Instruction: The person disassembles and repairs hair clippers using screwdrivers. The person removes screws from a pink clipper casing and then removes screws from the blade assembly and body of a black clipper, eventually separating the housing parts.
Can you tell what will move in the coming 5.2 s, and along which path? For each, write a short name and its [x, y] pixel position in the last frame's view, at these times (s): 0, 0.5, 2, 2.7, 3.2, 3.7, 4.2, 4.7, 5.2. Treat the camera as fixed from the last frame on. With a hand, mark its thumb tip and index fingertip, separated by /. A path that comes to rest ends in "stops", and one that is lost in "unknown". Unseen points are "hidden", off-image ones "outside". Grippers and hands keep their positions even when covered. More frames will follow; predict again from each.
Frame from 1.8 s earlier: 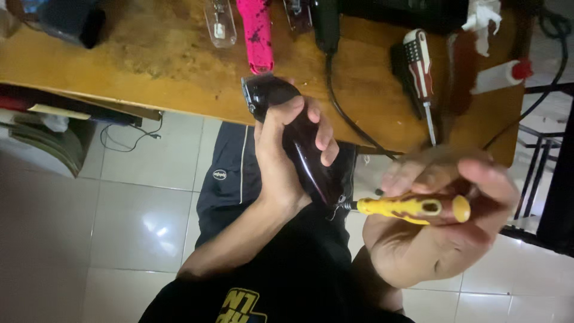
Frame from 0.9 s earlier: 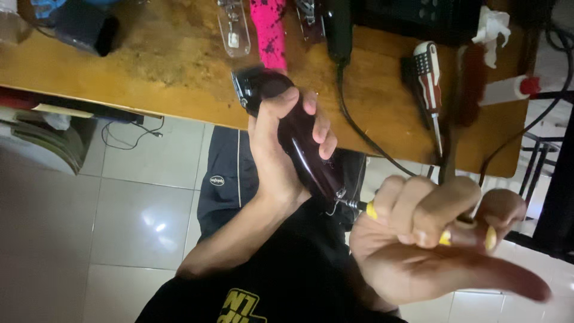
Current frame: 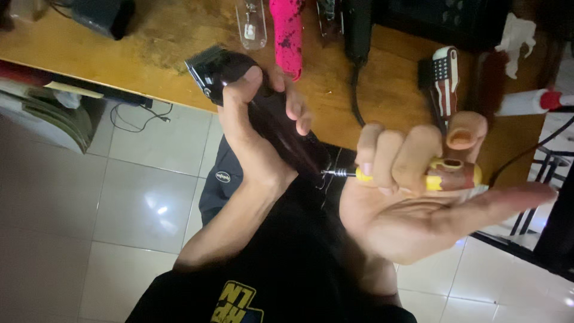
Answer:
dark maroon and black hair clipper: [267, 115] [260, 103] [272, 73] [272, 68] [250, 89] [295, 112] [299, 110] [295, 113] [271, 123]
yellow and brown screwdriver: [413, 175] [397, 154] [410, 122] [418, 119] [413, 107] [410, 111] [415, 113] [398, 131] [383, 138]
small screw: hidden hidden hidden [340, 126] [348, 108] [344, 118] [346, 112] hidden hidden
left hand: [248, 80]/[262, 85] [240, 68]/[255, 75] [269, 46]/[269, 49] [267, 37]/[268, 40] [295, 89]/[256, 60] [336, 121]/[300, 79] [341, 120]/[303, 80] [336, 128]/[301, 77] [300, 123]/[290, 108]
right hand: [535, 190]/[441, 175] [511, 150]/[436, 165] [512, 90]/[433, 98] [526, 74]/[459, 112] [519, 83]/[447, 101] [509, 76]/[450, 107] [511, 79]/[459, 110] [353, 122]/[360, 109] [352, 116]/[353, 113]

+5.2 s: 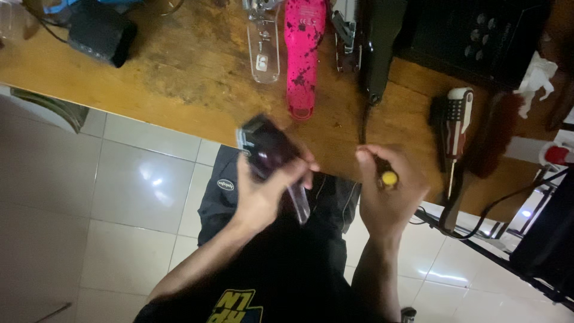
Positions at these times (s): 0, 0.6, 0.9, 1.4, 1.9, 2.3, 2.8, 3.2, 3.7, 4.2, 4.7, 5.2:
dark maroon and black hair clipper: [274, 160] [244, 137] [248, 134] [243, 131] [250, 124] [246, 126] [251, 140] [258, 142] [255, 139] [257, 132] [254, 132] [261, 134]
yellow and brown screwdriver: [388, 179] [389, 193] [343, 176] [341, 178] [334, 174] [341, 192] [326, 198] [317, 188] [328, 197] [363, 184] [370, 176] [374, 165]
left hand: [304, 164]/[294, 142] [218, 108]/[239, 87] [224, 103]/[245, 95] [225, 101]/[248, 110] [235, 95]/[251, 87] [228, 95]/[243, 78] [230, 111]/[249, 91] [232, 111]/[250, 92] [233, 112]/[247, 89] [222, 101]/[252, 105] [219, 99]/[253, 107] [232, 100]/[272, 120]
right hand: [359, 151]/[360, 148] [402, 162]/[379, 169] [411, 165]/[378, 185] [389, 162]/[362, 182] [374, 158]/[347, 168] [400, 193]/[335, 202] [330, 203]/[320, 195] [340, 196]/[315, 180] [357, 189]/[317, 193] [411, 202]/[362, 179] [417, 193]/[396, 158] [428, 165]/[388, 154]

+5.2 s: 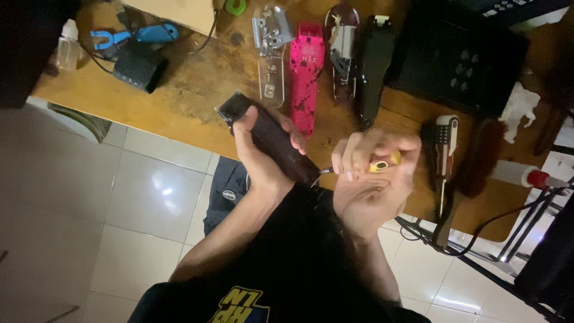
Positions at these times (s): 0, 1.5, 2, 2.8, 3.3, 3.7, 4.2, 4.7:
dark maroon and black hair clipper: [271, 140] [273, 142] [285, 147] [288, 145] [296, 150] [300, 152] [299, 148] [296, 145]
yellow and brown screwdriver: [368, 165] [359, 172] [389, 196] [382, 184] [393, 201] [392, 206] [397, 201] [390, 190]
left hand: [248, 110]/[281, 128] [252, 109]/[283, 132] [266, 117]/[293, 130] [270, 111]/[300, 132] [278, 116]/[307, 139] [281, 118]/[309, 139] [283, 115]/[308, 134] [279, 109]/[308, 134]
right hand: [413, 165]/[380, 156] [375, 173]/[375, 150] [406, 223]/[403, 217] [448, 175]/[396, 187] [461, 195]/[392, 204] [467, 206]/[402, 203] [480, 200]/[404, 199] [434, 195]/[401, 169]

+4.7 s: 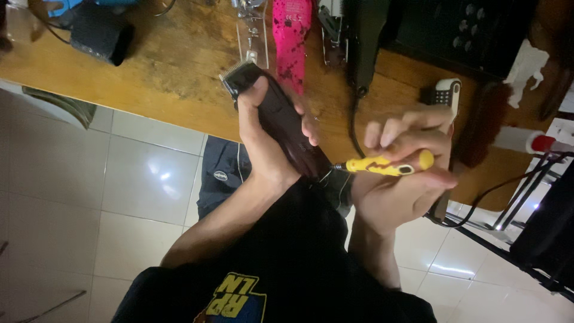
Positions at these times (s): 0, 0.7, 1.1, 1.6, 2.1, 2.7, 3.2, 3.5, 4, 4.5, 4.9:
dark maroon and black hair clipper: [279, 121] [273, 116] [273, 116] [269, 112] [267, 110] stops
yellow and brown screwdriver: [383, 166] [371, 167] [376, 159] [389, 149] [384, 146] [391, 143] [386, 143] [386, 144] [382, 149] [383, 155] [390, 155]
left hand: [256, 81]/[292, 108] [249, 79]/[284, 103] [250, 81]/[283, 101] [246, 77]/[275, 93] [240, 74]/[276, 96] [235, 70]/[266, 88] [236, 69]/[267, 88] [237, 71]/[269, 90] [236, 69]/[268, 91] stops
right hand: [433, 169]/[396, 141] [367, 173]/[404, 157] [390, 165]/[415, 145] [384, 150]/[444, 145] [388, 141]/[431, 128] [401, 140]/[440, 130] [397, 141]/[435, 133] [394, 143]/[433, 133] [396, 146]/[430, 134] [397, 156]/[429, 140] [409, 153]/[439, 140]

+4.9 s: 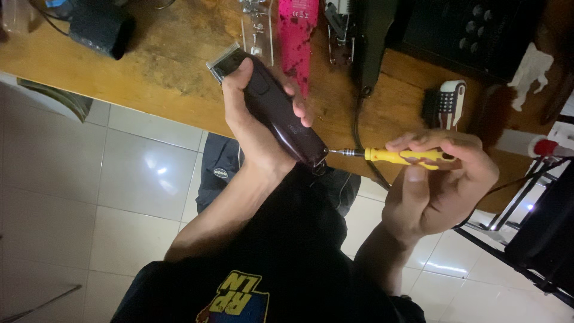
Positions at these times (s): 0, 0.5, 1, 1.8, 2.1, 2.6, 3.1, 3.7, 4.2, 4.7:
dark maroon and black hair clipper: [271, 107] [270, 107] [272, 109] [275, 109] [274, 109] [270, 108] [269, 114] [262, 117] [261, 116] [234, 110]
yellow and brown screwdriver: [398, 157] [393, 158] [387, 169] [390, 153] [394, 147] [415, 144] [368, 162] [364, 165] [361, 167] [364, 151]
left hand: [241, 64]/[277, 90] [242, 66]/[276, 88] [243, 65]/[277, 88] [251, 69]/[281, 89] [249, 70]/[280, 90] [245, 68]/[279, 88] [244, 84]/[279, 94] [238, 85]/[274, 102] [239, 93]/[265, 94] [204, 88]/[241, 89]
right hand: [417, 156]/[449, 144] [410, 163]/[445, 148] [396, 173]/[435, 159] [401, 164]/[441, 137] [415, 146]/[444, 131] [444, 148]/[474, 136] [333, 152]/[340, 145] [324, 153]/[330, 152] [330, 156]/[336, 150] [338, 125]/[343, 115]

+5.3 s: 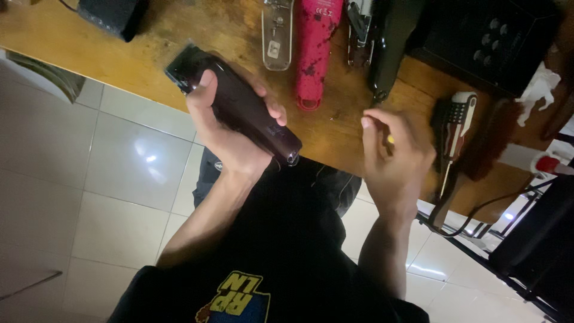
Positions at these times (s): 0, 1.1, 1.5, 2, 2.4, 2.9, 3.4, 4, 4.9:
dark maroon and black hair clipper: [237, 104] [322, 121] [337, 128] [345, 136] stops
yellow and brown screwdriver: [390, 140] [363, 192] [374, 196] [378, 203] [382, 202] [383, 204] stops
left hand: [205, 80]/[246, 87] [311, 138]/[331, 110] [338, 153]/[342, 118] [354, 162]/[354, 130] [354, 161]/[352, 134] [348, 162]/[349, 130] [345, 160]/[346, 130] [345, 159]/[344, 127] [341, 159]/[343, 125]
right hand: [365, 119]/[368, 115] [325, 179]/[351, 153] [343, 180]/[364, 153] [351, 187]/[368, 161] [354, 185]/[372, 159] [351, 187]/[371, 161] [351, 188]/[371, 161] stops

